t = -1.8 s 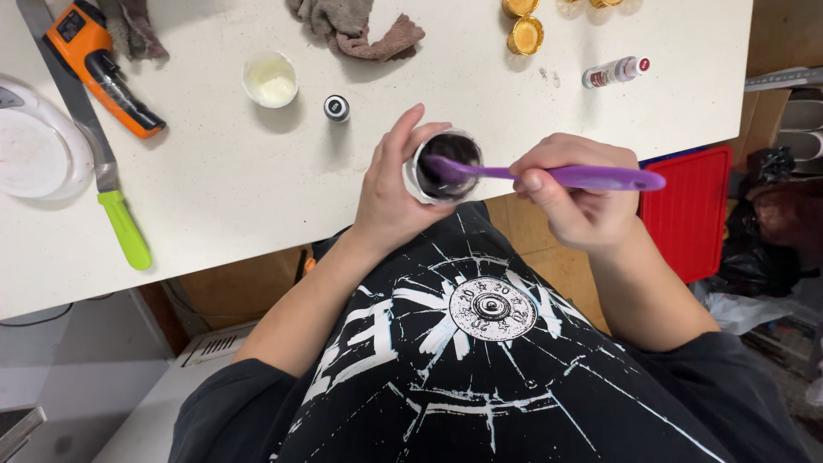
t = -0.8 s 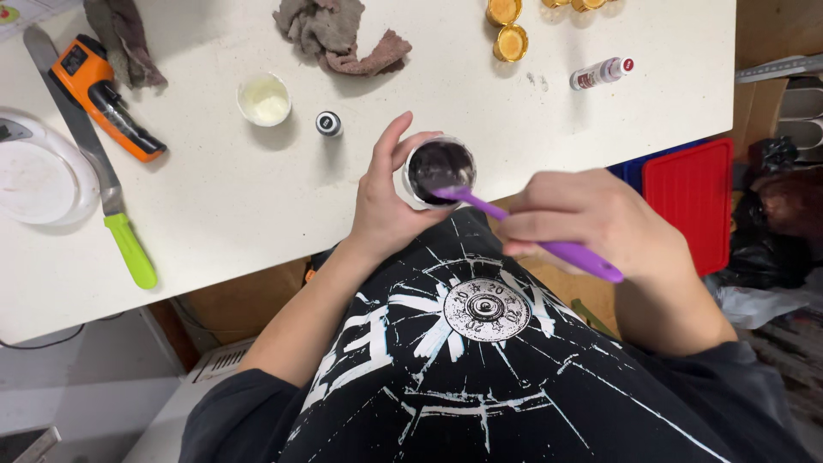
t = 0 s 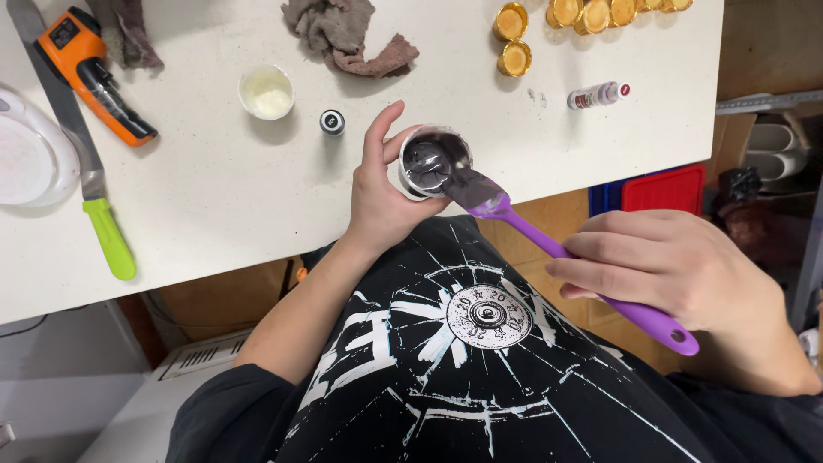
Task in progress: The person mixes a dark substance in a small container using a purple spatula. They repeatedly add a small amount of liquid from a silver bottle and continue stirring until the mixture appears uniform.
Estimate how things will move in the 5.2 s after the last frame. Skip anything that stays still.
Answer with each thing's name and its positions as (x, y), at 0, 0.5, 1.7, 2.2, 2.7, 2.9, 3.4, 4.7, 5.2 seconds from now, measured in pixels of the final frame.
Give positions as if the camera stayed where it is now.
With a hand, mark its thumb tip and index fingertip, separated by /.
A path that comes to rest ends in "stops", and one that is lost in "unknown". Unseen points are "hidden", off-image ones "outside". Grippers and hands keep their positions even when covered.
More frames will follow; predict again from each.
small cup of dark mixture: (432, 163) (442, 174) (450, 176) (446, 170) (446, 172) (446, 170) (441, 172) (442, 174) (448, 176)
purple spatula: (568, 261) (574, 175) (553, 201) (564, 168) (537, 165) (542, 170) (538, 167) (544, 196) (558, 175)
left hand: (456, 193)/(398, 104) (468, 199)/(412, 118) (470, 203)/(423, 119) (467, 200)/(418, 113) (463, 201)/(418, 113) (465, 198)/(417, 112) (461, 199)/(414, 113) (457, 205)/(424, 113) (463, 206)/(430, 119)
right hand: (571, 299)/(558, 262) (599, 168)/(581, 172) (532, 192)/(532, 197) (538, 158)/(531, 165) (521, 151)/(512, 157) (517, 156)/(510, 162) (510, 155)/(506, 163) (527, 207)/(530, 195) (538, 164)/(529, 177)

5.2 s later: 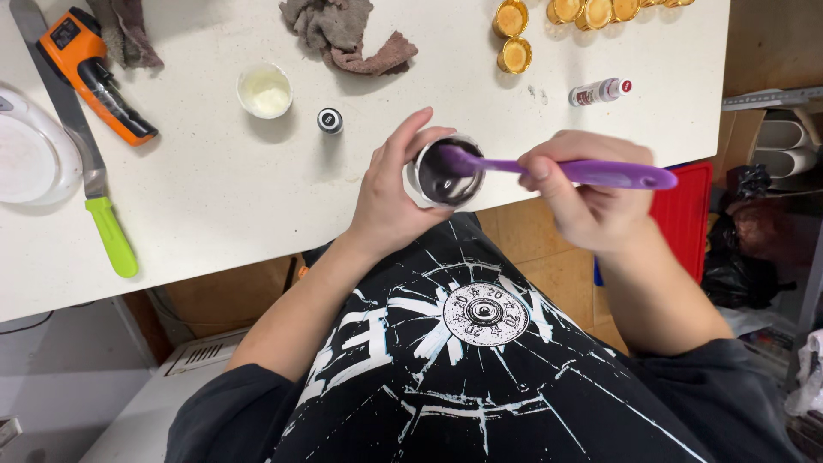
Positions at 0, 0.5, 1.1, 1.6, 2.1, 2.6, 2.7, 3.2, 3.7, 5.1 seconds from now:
small cup of dark mixture: (445, 172) (450, 169) (448, 169) (435, 165) (435, 161) (495, 172) (509, 174) (561, 157) (548, 157) (529, 142)
purple spatula: (556, 170) (560, 180) (549, 182) (534, 181) (576, 149) (633, 123) (644, 152) (749, 175) (656, 104) (762, 218)
left hand: (461, 203)/(426, 114) (468, 201)/(431, 110) (465, 201)/(431, 113) (452, 196)/(421, 107) (460, 180)/(424, 117) (496, 205)/(490, 100) (515, 207)/(508, 100) (570, 191)/(544, 92) (567, 172)/(540, 114) (553, 169)/(494, 87)
right hand: (536, 158)/(527, 172) (534, 162)/(528, 173) (519, 164)/(519, 175) (507, 162)/(508, 174) (574, 121)/(558, 137) (590, 147)/(588, 138) (607, 180)/(608, 163) (691, 173)/(688, 169) (676, 70)/(655, 96) (744, 246)/(731, 217)

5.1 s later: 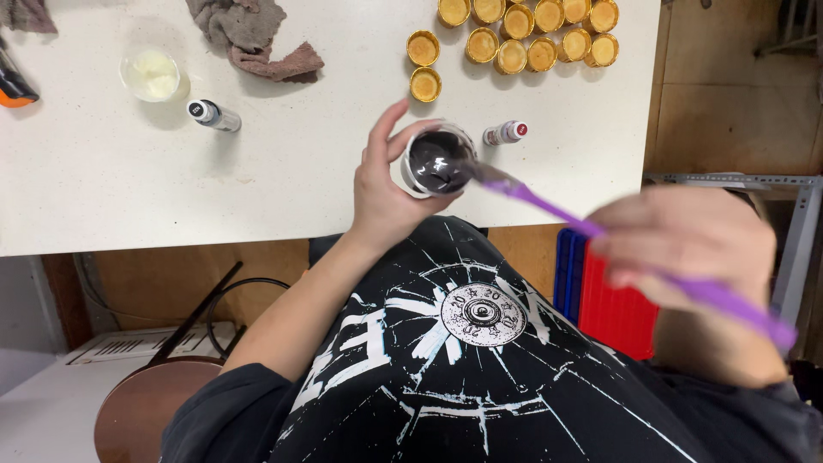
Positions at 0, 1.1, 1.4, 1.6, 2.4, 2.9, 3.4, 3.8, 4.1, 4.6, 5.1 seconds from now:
small cup of dark mixture: (438, 159) (433, 153) (433, 154) (423, 145) (396, 128) (385, 108) (380, 112) (384, 123) (384, 121) (388, 130) (386, 128)
purple spatula: (617, 244) (643, 185) (561, 185) (534, 150) (472, 117) (489, 102) (458, 105) (444, 132) (437, 153) (478, 126) (459, 149)
left hand: (463, 190)/(405, 101) (455, 179)/(386, 95) (452, 182)/(402, 85) (443, 177)/(390, 77) (410, 164)/(363, 52) (407, 142)/(351, 44) (405, 148)/(348, 45) (405, 157)/(349, 56) (402, 159)/(345, 53) (406, 170)/(361, 58) (402, 166)/(362, 48)
right hand: (601, 270)/(594, 243) (693, 179)/(662, 171) (546, 181)/(551, 177) (519, 136)/(511, 147) (447, 105)/(448, 118) (475, 81)/(466, 96) (435, 97)/(437, 105) (419, 121)/(431, 128) (410, 158)/(423, 153) (442, 145)/(450, 138) (439, 173)/(446, 146)

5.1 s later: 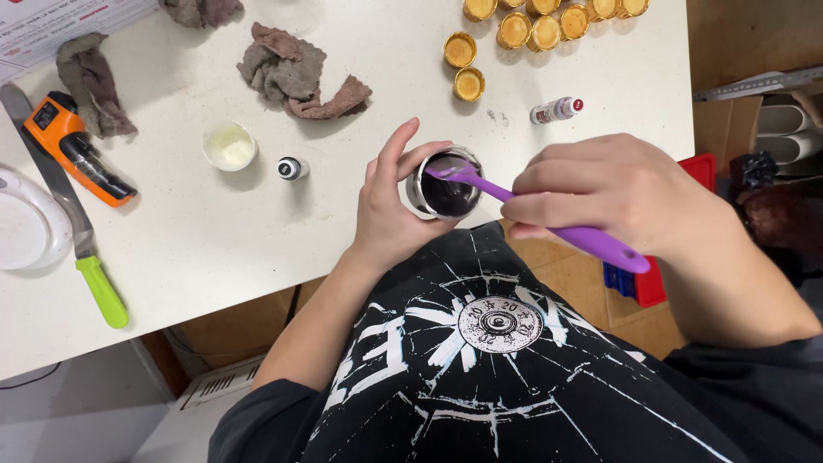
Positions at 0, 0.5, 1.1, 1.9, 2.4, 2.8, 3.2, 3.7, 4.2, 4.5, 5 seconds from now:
small cup of dark mixture: (445, 184) (435, 170) (441, 166) (433, 181) (434, 181) (429, 182) (435, 186) (451, 204) (460, 197) stops
purple spatula: (534, 213) (557, 145) (540, 233) (512, 238) (511, 242) (511, 232) (506, 240) (581, 169) (572, 164) (608, 161) (634, 174)
left hand: (464, 211)/(414, 123) (461, 194)/(408, 128) (463, 194)/(396, 128) (459, 206)/(391, 134) (458, 205)/(389, 133) (457, 208)/(389, 136) (458, 211)/(393, 137) (474, 227)/(418, 155) (485, 221)/(420, 145) (491, 227)/(415, 149) (491, 223)/(408, 147)
right hand: (519, 238)/(520, 212) (560, 121)/(543, 138) (516, 250)/(516, 227) (512, 266)/(484, 242) (500, 266)/(480, 243) (498, 258)/(482, 237) (491, 258)/(479, 237) (598, 153)/(570, 168) (637, 129)/(600, 157) (692, 127)/(640, 163) (735, 149)/(672, 174)

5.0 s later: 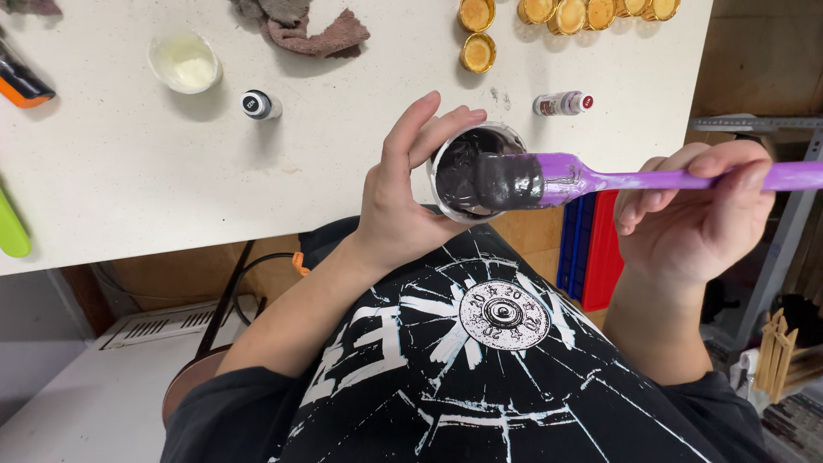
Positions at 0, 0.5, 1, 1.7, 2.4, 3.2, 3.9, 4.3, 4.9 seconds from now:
small cup of dark mixture: (477, 172) (472, 157) (452, 136) (451, 141) (462, 147) (448, 135) (464, 136) (469, 135) (463, 138)
purple spatula: (656, 180) (604, 237) (535, 215) (574, 96) (575, 169) (561, 129) (583, 188) (591, 153) (568, 144)
left hand: (503, 208)/(436, 100) (493, 194)/(436, 85) (471, 172)/(410, 65) (467, 172)/(419, 77) (466, 186)/(441, 65) (472, 169)/(404, 71) (479, 172)/(429, 72) (486, 168)/(436, 73) (476, 170)/(433, 76)
right hand: (769, 172)/(698, 187) (596, 262)/(598, 230) (530, 244)/(508, 214) (548, 91)/(540, 89) (541, 182)/(553, 165) (586, 114)/(563, 122) (575, 191)/(572, 181) (588, 141)/(571, 146) (555, 131)/(544, 140)

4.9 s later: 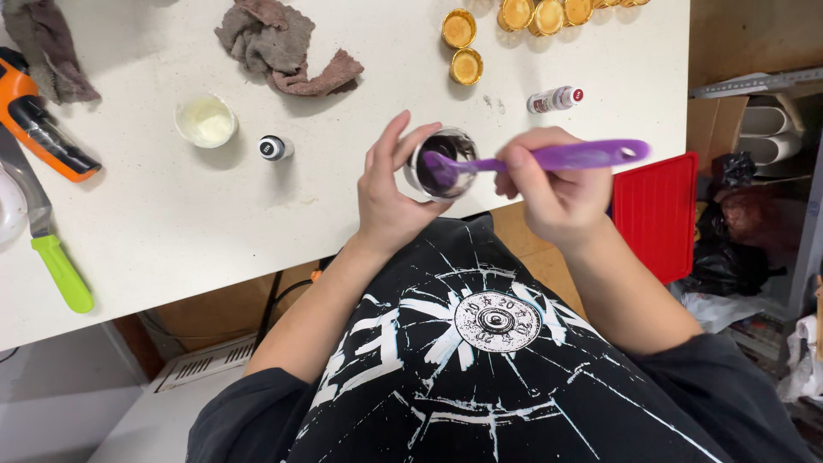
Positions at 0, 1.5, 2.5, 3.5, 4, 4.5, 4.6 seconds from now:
small cup of dark mixture: (442, 165) (390, 148) stops
purple spatula: (538, 159) (446, 141) stops
small silver bottle of black coloring: (274, 148) (280, 150) (409, 190) (428, 164) stops
left hand: (463, 189)/(407, 113) (304, 153)/(272, 130) (391, 187)/(365, 174) (253, 182)/(298, 191) (255, 181)/(300, 190) (291, 174)/(311, 183) (325, 177)/(326, 175)
right hand: (523, 150)/(516, 158) (443, 192)/(445, 183) (401, 206)/(398, 172) (419, 180)/(439, 153) stops

